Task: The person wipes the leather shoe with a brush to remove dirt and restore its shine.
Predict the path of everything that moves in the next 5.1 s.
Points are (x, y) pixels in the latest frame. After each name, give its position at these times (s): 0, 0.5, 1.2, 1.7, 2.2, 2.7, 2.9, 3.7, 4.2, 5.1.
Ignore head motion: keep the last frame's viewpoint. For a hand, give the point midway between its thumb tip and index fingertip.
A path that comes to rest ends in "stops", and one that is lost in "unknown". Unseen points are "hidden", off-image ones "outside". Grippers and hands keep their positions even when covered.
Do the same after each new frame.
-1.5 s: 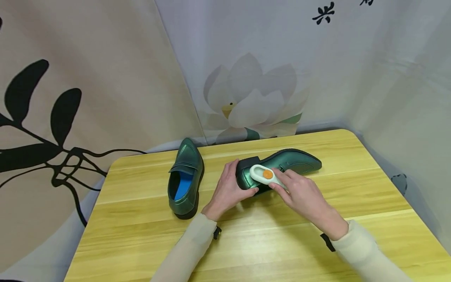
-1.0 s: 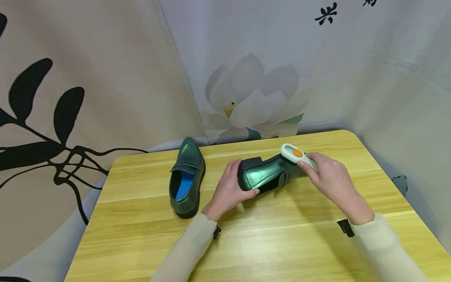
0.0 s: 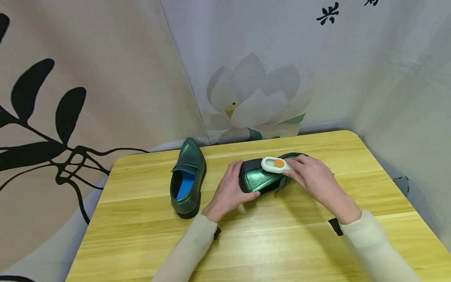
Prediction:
green leather loafer: (272, 177) (272, 179) (267, 179) (265, 180) (267, 178) (271, 174) (280, 163) (274, 176) (282, 163) (278, 169)
white and orange shoe brush: (276, 165) (266, 168) (259, 163) (257, 164) (261, 161) (268, 159) (253, 174) (276, 166) (268, 169) (331, 160)
right hand: (280, 167) (269, 170) (261, 166) (261, 167) (263, 165) (268, 164) (259, 176) (278, 171) (272, 173) (329, 167)

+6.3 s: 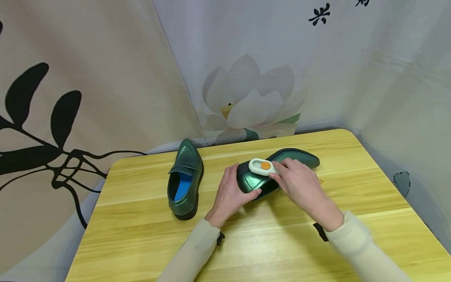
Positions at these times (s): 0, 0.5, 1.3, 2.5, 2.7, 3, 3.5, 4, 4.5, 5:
green leather loafer: (269, 178) (268, 176) (275, 169) (270, 163) (267, 163) (265, 163) (265, 163) (265, 163) (265, 160) (267, 159)
white and orange shoe brush: (263, 167) (266, 160) (317, 152) (322, 153) (320, 153) (318, 153) (312, 154) (308, 154) stops
left hand: (245, 176) (245, 176) (245, 176) (238, 170) (235, 170) (235, 172) (255, 160) (263, 162) (259, 162) (259, 162)
right hand: (267, 170) (269, 164) (316, 160) (323, 162) (322, 162) (320, 162) (315, 162) (312, 163) stops

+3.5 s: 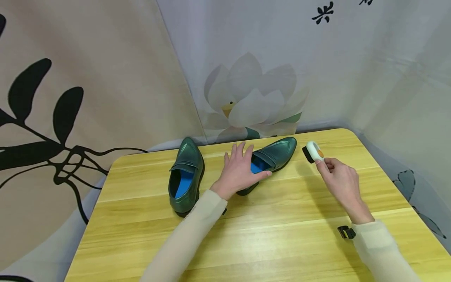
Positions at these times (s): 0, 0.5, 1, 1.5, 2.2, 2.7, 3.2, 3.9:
green leather loafer: (266, 161) (266, 161) (266, 158) (269, 158) (252, 135) (201, 129) (137, 151) (150, 173)
white and orange shoe brush: (314, 153) (310, 153) (307, 155) (309, 153) (312, 153) (306, 152) (298, 153) (300, 155)
left hand: (256, 159) (264, 161) (260, 161) (260, 160) (239, 146) (190, 146) (127, 162) (141, 173)
right hand: (317, 161) (313, 162) (310, 163) (313, 162) (314, 163) (308, 162) (302, 162) (302, 164)

